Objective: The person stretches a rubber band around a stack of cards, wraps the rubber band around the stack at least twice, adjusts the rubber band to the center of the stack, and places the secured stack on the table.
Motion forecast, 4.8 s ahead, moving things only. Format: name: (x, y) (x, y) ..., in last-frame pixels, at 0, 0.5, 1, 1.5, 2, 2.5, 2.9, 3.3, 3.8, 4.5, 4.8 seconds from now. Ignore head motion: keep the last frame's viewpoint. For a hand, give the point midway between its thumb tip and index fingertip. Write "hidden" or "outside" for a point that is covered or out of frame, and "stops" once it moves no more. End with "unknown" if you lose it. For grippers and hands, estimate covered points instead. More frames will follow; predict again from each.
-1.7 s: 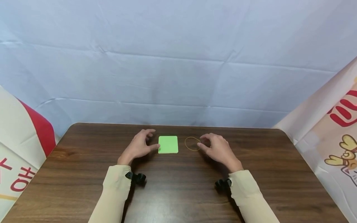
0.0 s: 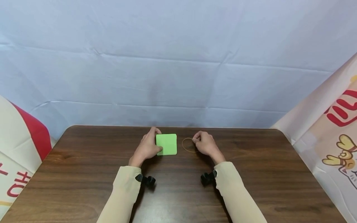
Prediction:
stack of green and yellow cards: (167, 144) (166, 145) (166, 146) (166, 146) (166, 146) (164, 138) (163, 134) (161, 130) (160, 130) (167, 136) (170, 139)
yellow rubber band: (190, 145) (191, 147) (193, 149) (194, 149) (193, 140) (197, 131) (203, 127) (204, 121) (194, 132) (187, 140) (186, 141)
left hand: (165, 141) (164, 143) (167, 145) (166, 145) (165, 145) (163, 137) (162, 133) (160, 129) (160, 128) (166, 133) (169, 135)
right hand: (198, 139) (198, 145) (200, 145) (199, 145) (197, 138) (201, 124) (207, 121) (206, 120) (195, 129) (187, 139) (185, 141)

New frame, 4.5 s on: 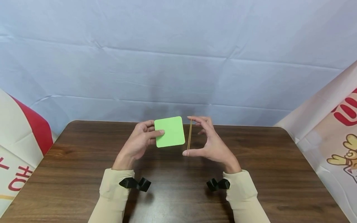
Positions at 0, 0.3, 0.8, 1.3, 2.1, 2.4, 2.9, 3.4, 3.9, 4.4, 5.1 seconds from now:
stack of green and yellow cards: (170, 132) (172, 135) (174, 137) (176, 139) (172, 132) (166, 127) (158, 122) (154, 120) (152, 119) (149, 115) (152, 115)
yellow rubber band: (190, 136) (189, 137) (187, 139) (186, 141) (181, 139) (176, 138) (172, 133) (167, 129) (166, 127) (164, 120) (159, 113)
left hand: (168, 128) (171, 131) (174, 133) (176, 135) (171, 130) (165, 125) (157, 122) (154, 121) (152, 120) (149, 117) (152, 116)
right hand: (189, 136) (188, 137) (187, 138) (186, 140) (183, 146) (181, 157) (182, 158) (178, 151) (174, 141) (178, 132) (182, 131)

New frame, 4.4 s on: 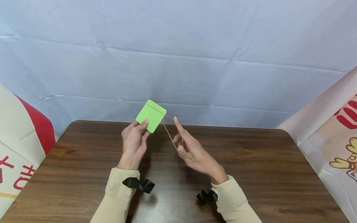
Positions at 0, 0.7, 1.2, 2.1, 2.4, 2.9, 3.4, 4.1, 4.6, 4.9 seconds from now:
stack of green and yellow cards: (151, 116) (155, 115) (160, 119) (166, 136) (170, 143) (174, 151) (176, 153) (175, 149) stops
yellow rubber band: (167, 121) (162, 114) (166, 121) (173, 142) (176, 148) (181, 157) (185, 154) (183, 151) stops
left hand: (151, 117) (154, 116) (158, 118) (165, 132) (169, 138) (173, 146) (172, 153) (170, 150) unknown
right hand: (180, 133) (184, 131) (186, 135) (186, 146) (187, 147) (189, 151) (187, 155) (184, 146) (185, 145) (185, 143)

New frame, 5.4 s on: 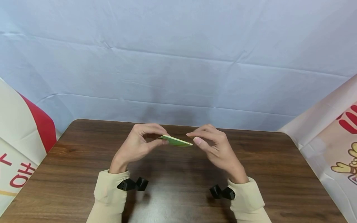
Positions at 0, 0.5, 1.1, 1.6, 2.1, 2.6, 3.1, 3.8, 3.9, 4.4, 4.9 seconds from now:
stack of green and yellow cards: (176, 141) (178, 140) (181, 142) (184, 145) (184, 144) (183, 144) (183, 145) (187, 146) stops
yellow rubber band: (184, 144) (184, 143) (189, 144) stops
left hand: (173, 141) (175, 138) (177, 137) (180, 140) (179, 140) (179, 139) (180, 138) (183, 140) stops

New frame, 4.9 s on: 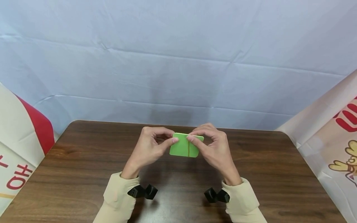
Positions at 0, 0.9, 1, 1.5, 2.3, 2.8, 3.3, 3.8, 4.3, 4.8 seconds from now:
stack of green and yellow cards: (186, 145) (188, 146) (187, 146) (182, 139) (181, 132) (181, 127) (183, 128) (185, 128) stops
yellow rubber band: (189, 146) (190, 147) (190, 146) (185, 140) (183, 131) (184, 127) (185, 127) stops
left hand: (182, 139) (184, 140) (183, 139) (176, 134) (174, 129) (177, 134) (178, 134) (180, 135) stops
right hand: (192, 137) (191, 136) (192, 136) (195, 137) (196, 140) (195, 139) (190, 141) (188, 143) (190, 140) (188, 143)

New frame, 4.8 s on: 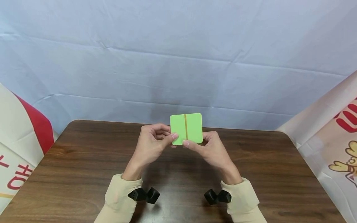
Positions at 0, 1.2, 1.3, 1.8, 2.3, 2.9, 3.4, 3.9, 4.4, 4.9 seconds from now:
stack of green and yellow cards: (186, 129) (185, 130) (185, 130) (184, 133) (184, 136) (184, 136) (178, 143) (176, 153) (176, 155) (176, 148)
yellow rubber band: (186, 128) (185, 130) (185, 130) (184, 133) (184, 136) (184, 136) (178, 143) (176, 153) (176, 155) (176, 148)
left hand: (181, 135) (181, 136) (180, 136) (179, 139) (179, 140) (179, 132) (175, 143) (174, 154) (174, 155) (175, 148)
right hand: (188, 143) (191, 142) (193, 142) (197, 136) (196, 138) (195, 139) (189, 143) (187, 154) (186, 156) (186, 149)

